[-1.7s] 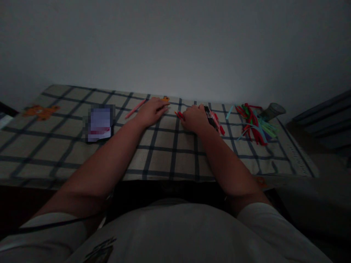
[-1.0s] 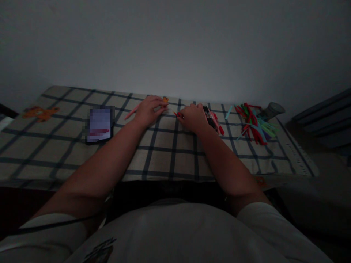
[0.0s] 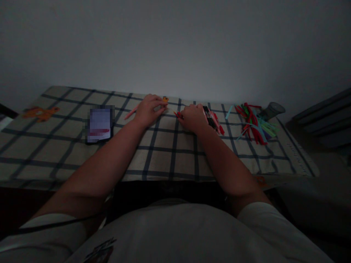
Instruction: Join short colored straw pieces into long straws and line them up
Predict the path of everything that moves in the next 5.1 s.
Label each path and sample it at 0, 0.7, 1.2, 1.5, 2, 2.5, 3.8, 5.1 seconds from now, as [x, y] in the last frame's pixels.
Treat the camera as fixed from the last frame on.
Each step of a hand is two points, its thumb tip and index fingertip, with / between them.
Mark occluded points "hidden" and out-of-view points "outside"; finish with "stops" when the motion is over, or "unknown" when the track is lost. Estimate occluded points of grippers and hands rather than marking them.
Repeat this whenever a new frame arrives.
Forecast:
red and clear pen barrel: [162, 106] [162, 104] [162, 106] [156, 104] [158, 106] [161, 108] [165, 112] [166, 113]
left hand: [164, 108]/[166, 107] [164, 106]/[167, 104] [164, 107]/[167, 105] [161, 104]/[161, 104] [163, 103]/[161, 106] [163, 111]/[166, 109] [168, 113]/[171, 112] [169, 115]/[172, 113]
right hand: [179, 117]/[182, 117] [181, 117]/[182, 118] [180, 116]/[182, 117] [181, 112]/[183, 114] [180, 113]/[181, 114] [179, 113]/[179, 114] [176, 112]/[175, 114] [176, 112]/[176, 114]

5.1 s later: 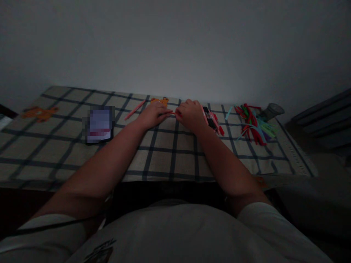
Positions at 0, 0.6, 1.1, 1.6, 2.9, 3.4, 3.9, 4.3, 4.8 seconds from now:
right hand: [177, 113]/[176, 114] [177, 111]/[176, 113] [186, 108]/[182, 109] [186, 115]/[182, 116] [186, 115]/[185, 116] [184, 109]/[182, 111] stops

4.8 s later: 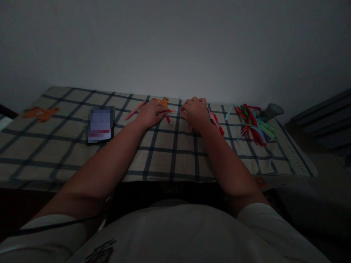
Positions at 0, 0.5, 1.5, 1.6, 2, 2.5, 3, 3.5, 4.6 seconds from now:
right hand: [182, 110]/[180, 112] [182, 110]/[180, 113] [180, 111]/[176, 111] [180, 111]/[176, 111] [180, 112]/[176, 112] [182, 111]/[177, 111] [182, 110]/[177, 111] [179, 112]/[175, 113] [169, 121]/[170, 120]

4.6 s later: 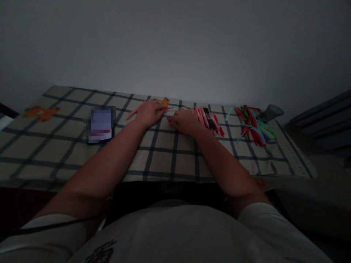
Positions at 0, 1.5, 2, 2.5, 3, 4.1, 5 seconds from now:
red pen grip with metal tip: [169, 119] [184, 108] [185, 108] [182, 110] [182, 110] [176, 112] [175, 112]
right hand: [170, 122]/[170, 120] [187, 109]/[184, 109] [187, 108]/[184, 109] [185, 109]/[181, 110] [184, 109]/[181, 110] [179, 111]/[176, 112] [176, 112]/[175, 109]

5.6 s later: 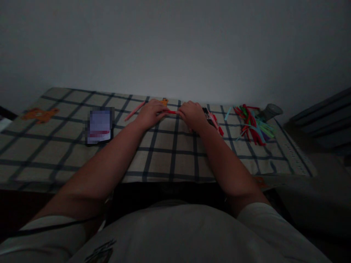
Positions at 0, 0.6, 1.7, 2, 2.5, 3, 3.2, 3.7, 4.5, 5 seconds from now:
red and clear pen barrel: [165, 112] [163, 111] [164, 111] [164, 110] [169, 117] [179, 118] stops
red pen grip with metal tip: [173, 113] [172, 111] [172, 111] [172, 110] [176, 102] [185, 99] stops
left hand: [167, 114]/[169, 112] [166, 112]/[169, 111] [167, 112]/[169, 111] [167, 111]/[169, 110] [175, 114]/[174, 110] [175, 132]/[180, 111] stops
right hand: [177, 112]/[178, 114] [178, 110]/[178, 111] [177, 110]/[177, 112] [176, 109]/[177, 112] [171, 105]/[173, 111] [181, 101]/[183, 108] [180, 102]/[182, 109] [180, 102]/[182, 109] [180, 104]/[182, 111] [180, 102]/[185, 109]

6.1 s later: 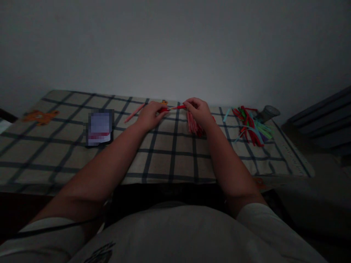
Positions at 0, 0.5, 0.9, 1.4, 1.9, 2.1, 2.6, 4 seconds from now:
red and clear pen barrel: [168, 109] [166, 112] [176, 119] [184, 111] [189, 123] hidden hidden hidden
red pen grip with metal tip: [182, 107] [179, 112] [184, 106] [188, 93] [190, 108] hidden hidden hidden
pink pen: [134, 113] [134, 113] [134, 113] [134, 113] [134, 113] [136, 111] [140, 107] [172, 116]
left hand: [165, 113]/[168, 110] [164, 115]/[164, 114] [178, 120]/[174, 124] [174, 114]/[172, 118] [163, 112]/[163, 115] [154, 107]/[153, 107] [144, 111]/[141, 109] [173, 117]/[172, 115]
right hand: [181, 101]/[184, 106] [178, 113]/[179, 112] [180, 99]/[180, 100] [183, 104]/[183, 106] [190, 113]/[188, 107] [190, 114]/[188, 112] [188, 117]/[188, 119] [175, 113]/[176, 117]

